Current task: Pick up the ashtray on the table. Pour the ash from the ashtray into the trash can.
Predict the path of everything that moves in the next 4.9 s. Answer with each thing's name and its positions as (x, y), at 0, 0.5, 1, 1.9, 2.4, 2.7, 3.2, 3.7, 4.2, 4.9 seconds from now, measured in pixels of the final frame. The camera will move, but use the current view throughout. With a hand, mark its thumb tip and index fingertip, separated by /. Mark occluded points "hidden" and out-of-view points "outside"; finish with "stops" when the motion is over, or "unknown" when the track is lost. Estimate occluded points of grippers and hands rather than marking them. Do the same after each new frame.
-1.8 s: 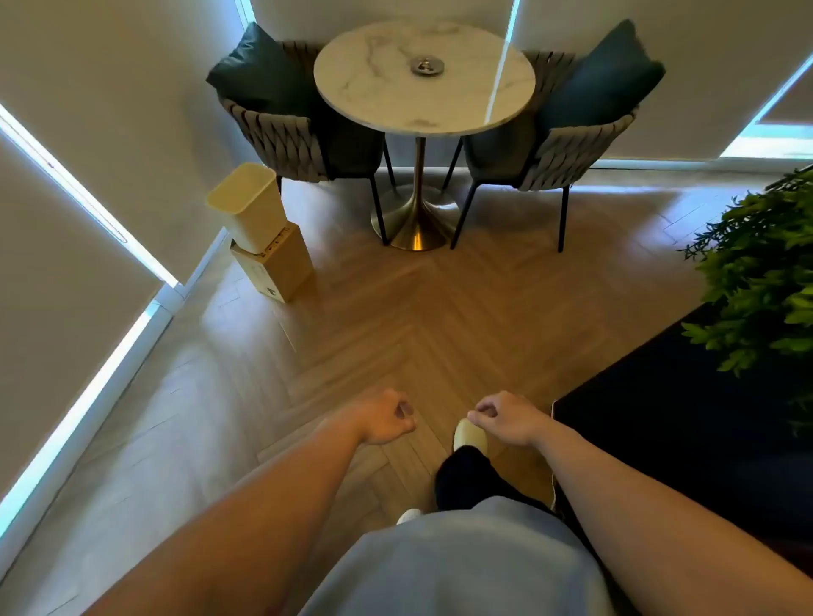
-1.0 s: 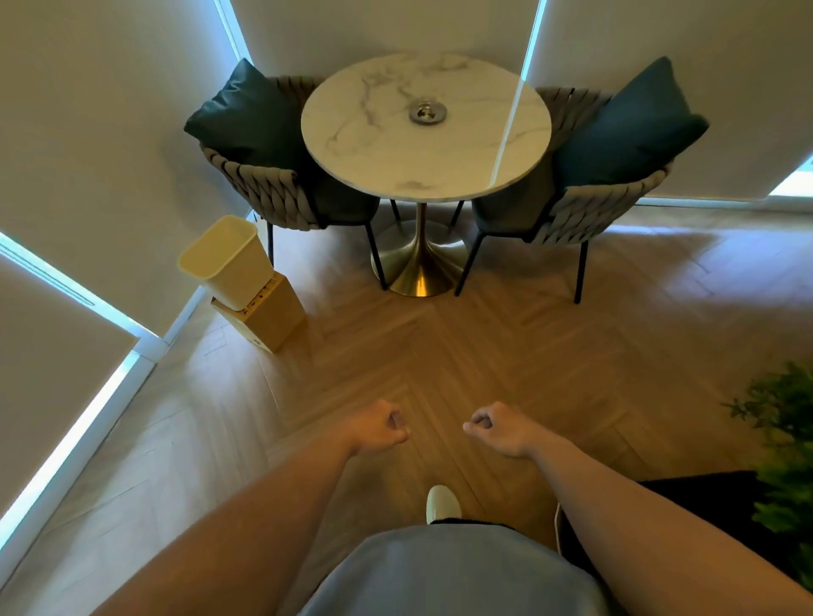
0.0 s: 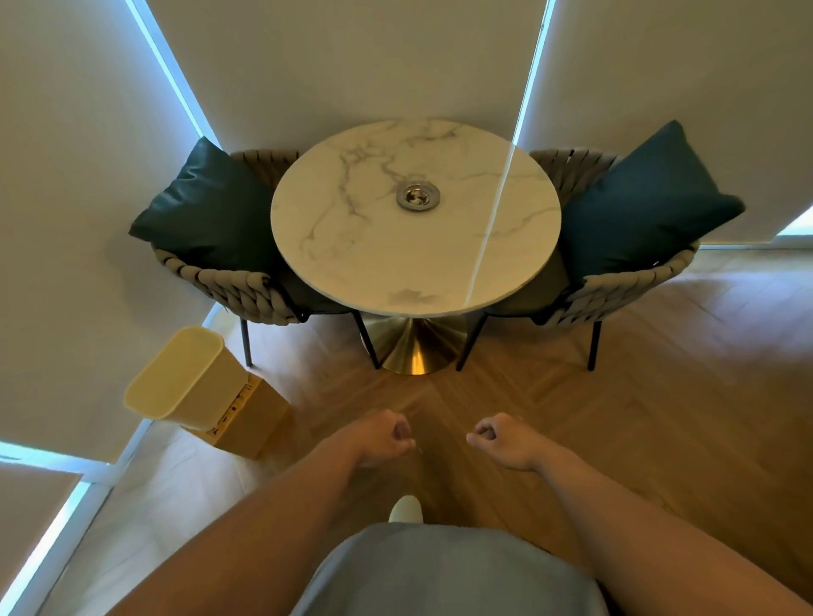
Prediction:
left hand: (412, 442)/(411, 435) (404, 370)/(403, 367) (429, 296)/(424, 301) (401, 222)/(397, 227) (402, 205)/(395, 199) (410, 201)/(400, 180) (408, 211)/(406, 184) (413, 206)/(408, 177) (412, 205)/(406, 177) (405, 198)/(396, 166)
right hand: (467, 435)/(473, 431) (451, 358)/(459, 359) (459, 282)/(465, 289) (428, 220)/(438, 228) (429, 200)/(441, 198) (430, 200)/(441, 190) (424, 209)/(436, 186) (422, 206)/(436, 180) (419, 205)/(434, 179) (414, 198)/(422, 172)

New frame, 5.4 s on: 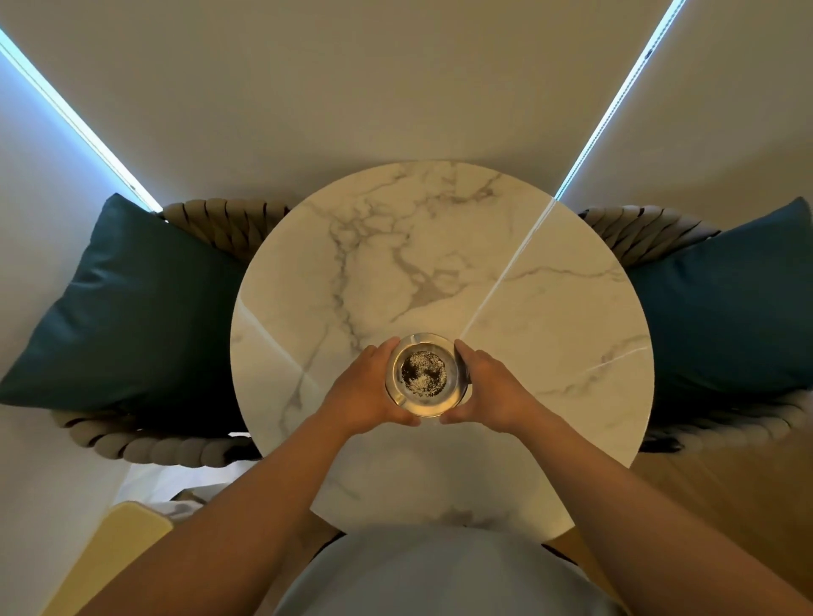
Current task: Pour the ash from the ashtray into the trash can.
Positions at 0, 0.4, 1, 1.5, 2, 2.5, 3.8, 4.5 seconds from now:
round metal ashtray: (424, 375) (419, 380) (427, 402) (458, 492) (451, 588) outside outside outside
left hand: (423, 429)/(408, 345) (413, 434)/(408, 350) (425, 462)/(414, 368) (476, 555)/(429, 459) outside/(412, 556) outside/(307, 615) outside outside
right hand: (435, 424)/(442, 355) (426, 429)/(440, 361) (439, 454)/(446, 378) (488, 545)/(467, 448) outside/(453, 542) outside/(352, 577) outside (127, 591)/(122, 590)

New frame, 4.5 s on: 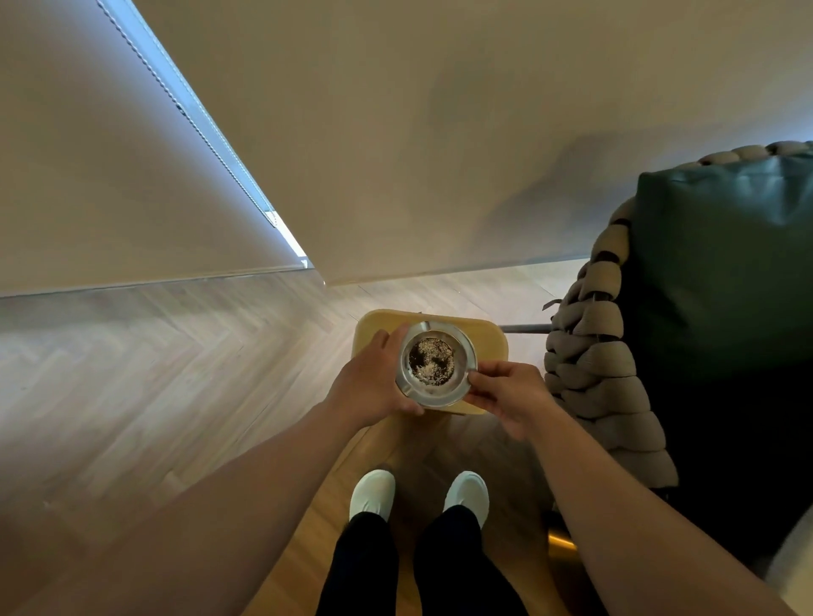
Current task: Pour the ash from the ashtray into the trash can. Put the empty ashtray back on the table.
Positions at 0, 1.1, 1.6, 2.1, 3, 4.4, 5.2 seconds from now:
round metal ashtray: (436, 362) (442, 360) (448, 349) (438, 351) (437, 361) (436, 359) (433, 370)
left hand: (429, 414)/(414, 323) (392, 406)/(388, 304) (389, 402)/(389, 298) (391, 402)/(390, 298) (390, 402)/(390, 298) (425, 396)/(418, 326) (421, 413)/(411, 334)
right hand: (468, 380)/(466, 373) (470, 376)/(469, 374) (474, 364)/(475, 360) (471, 385)/(468, 362) (465, 366)/(461, 370) (465, 369)/(467, 359) (435, 417)/(467, 333)

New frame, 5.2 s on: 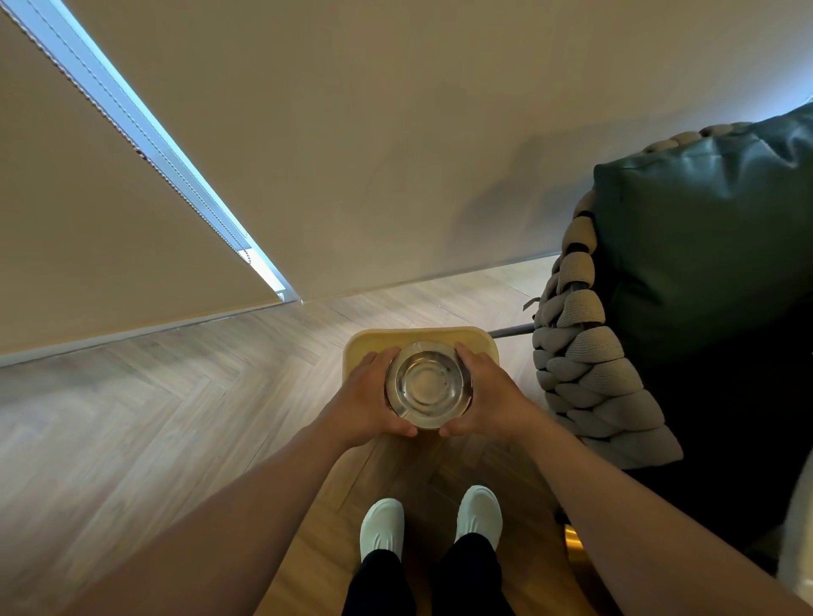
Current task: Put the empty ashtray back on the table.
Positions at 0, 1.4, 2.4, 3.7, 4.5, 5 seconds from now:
round metal ashtray: (428, 384) outside hidden outside outside outside
left hand: (422, 430)/(400, 350) outside/(506, 529) unknown
right hand: (437, 432)/(456, 341) outside/(610, 569) unknown

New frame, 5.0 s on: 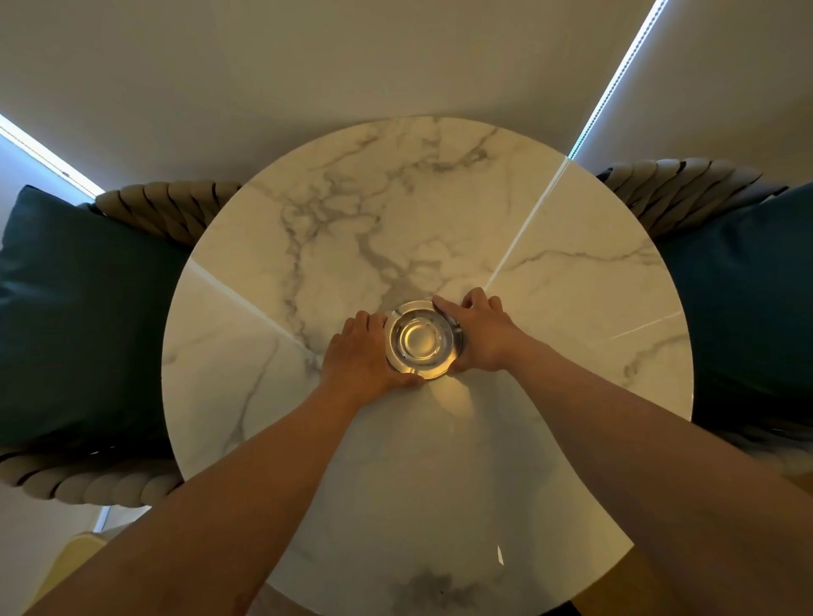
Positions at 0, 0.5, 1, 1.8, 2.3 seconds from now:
left hand: (425, 381)/(385, 323) (422, 379)/(402, 308) (418, 381)/(405, 306) (423, 379)/(397, 300) (423, 378)/(397, 298)
right hand: (443, 373)/(435, 296) (417, 379)/(452, 318) (437, 381)/(444, 299) (436, 380)/(449, 298) (444, 376)/(450, 294)

